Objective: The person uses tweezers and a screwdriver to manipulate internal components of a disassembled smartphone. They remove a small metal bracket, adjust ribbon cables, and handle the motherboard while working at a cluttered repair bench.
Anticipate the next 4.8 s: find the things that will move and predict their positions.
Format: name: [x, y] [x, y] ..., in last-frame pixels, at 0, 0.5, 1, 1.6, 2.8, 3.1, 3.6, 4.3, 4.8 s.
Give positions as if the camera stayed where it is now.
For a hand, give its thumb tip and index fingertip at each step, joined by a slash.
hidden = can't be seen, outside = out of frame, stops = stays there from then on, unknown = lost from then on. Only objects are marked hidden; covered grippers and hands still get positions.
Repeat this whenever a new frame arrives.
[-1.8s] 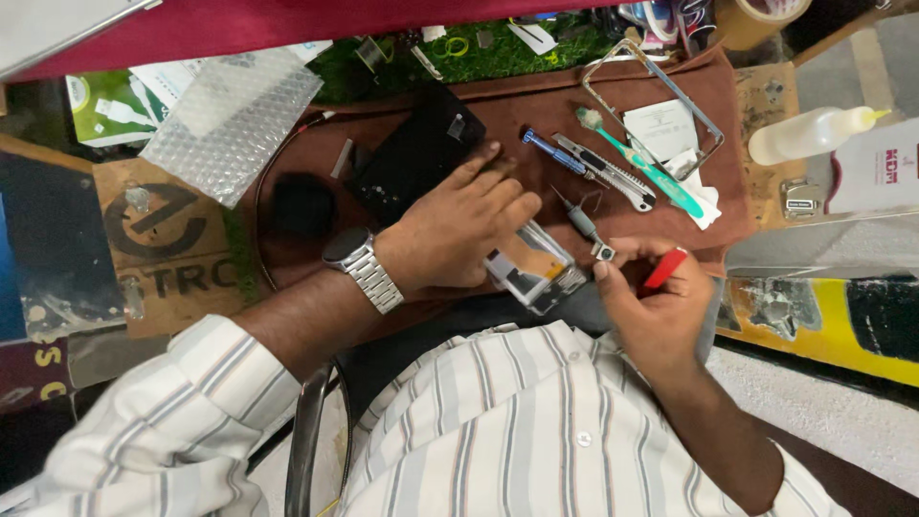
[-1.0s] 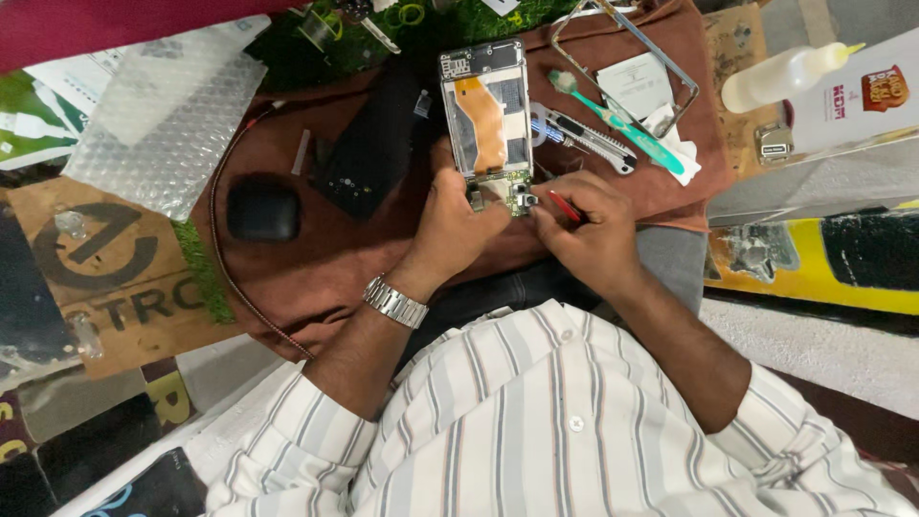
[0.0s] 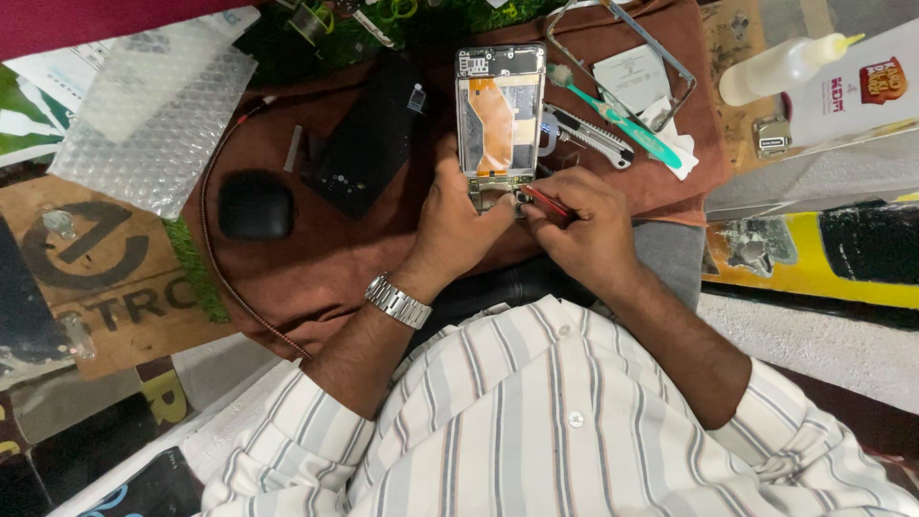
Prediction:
red-handled tweezers: [547, 203] [570, 177] [574, 169] [554, 201] [563, 178] [560, 174] [548, 176] stops
left hand: [512, 198]/[474, 136] [509, 198]/[471, 136] [506, 201]/[474, 136] [509, 201]/[477, 144] [510, 199]/[483, 155] [510, 198]/[488, 159] [507, 199]/[479, 140] [509, 202]/[473, 143] [509, 201]/[473, 150]
right hand: [532, 208]/[531, 191] [530, 203]/[540, 176] [530, 206]/[534, 176] [537, 210]/[535, 190] [531, 203]/[536, 170] [531, 199]/[536, 168] [528, 201]/[533, 173] stops

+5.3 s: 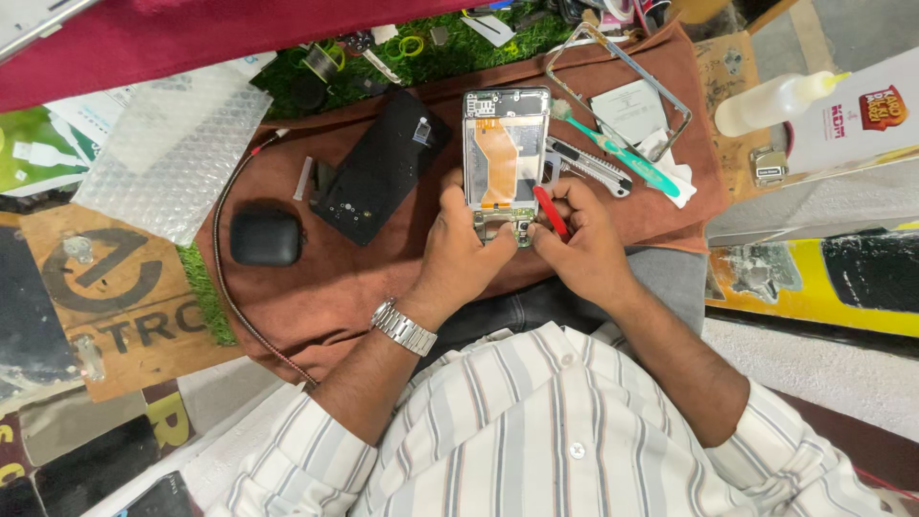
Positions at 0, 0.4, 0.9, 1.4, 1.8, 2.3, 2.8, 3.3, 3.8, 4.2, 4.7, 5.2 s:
disassembled smartphone with orange ribbon cable: [504, 164] [505, 163] [508, 165] [507, 162] [507, 164] [507, 162] [510, 163] [510, 165] [496, 164] [502, 160] [522, 231] [536, 242]
red-handled tweezers: [550, 210] [550, 209] [551, 210] [553, 209] [553, 209] [557, 209] [561, 208] [561, 210] [559, 212] [659, 160] [565, 150] [567, 160]
left hand: [510, 228]/[475, 173] [512, 228]/[477, 172] [513, 226]/[479, 172] [515, 227]/[480, 175] [513, 228]/[484, 180] [512, 230]/[476, 168] [516, 226]/[481, 169] [514, 225]/[484, 177] [511, 222]/[485, 158] [457, 181]/[450, 147] [490, 201]/[485, 142] [515, 232]/[504, 166]
right hand: [530, 230]/[537, 204] [531, 230]/[537, 203] [532, 230]/[537, 203] [534, 229]/[538, 199] [534, 229]/[539, 200] [533, 227]/[539, 200] [535, 228]/[541, 201] [535, 228]/[540, 202] [536, 224]/[539, 194] [631, 184]/[620, 172] [587, 178]/[593, 148] [568, 242]/[558, 213]

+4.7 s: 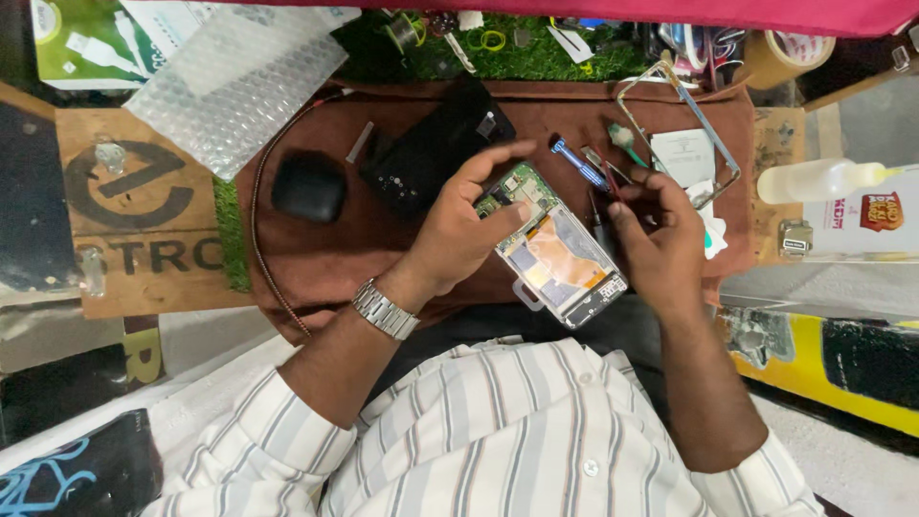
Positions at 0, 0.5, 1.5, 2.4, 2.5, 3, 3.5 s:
disassembled smartphone with orange ribbon cable: [550, 246] [559, 259] [558, 269] [560, 278] [560, 278] [545, 287] [545, 291]
left hand: [527, 210]/[535, 151] [544, 245]/[548, 179] [540, 255]/[541, 233] [538, 255]/[552, 230] [539, 255]/[550, 231] [532, 249]/[549, 238] [534, 243]/[552, 240]
right hand: [617, 209]/[629, 182] [589, 267]/[585, 237] [584, 276]/[580, 248] [591, 274]/[587, 245] [589, 274]/[585, 244] [560, 282]/[561, 257] [556, 279]/[558, 266]

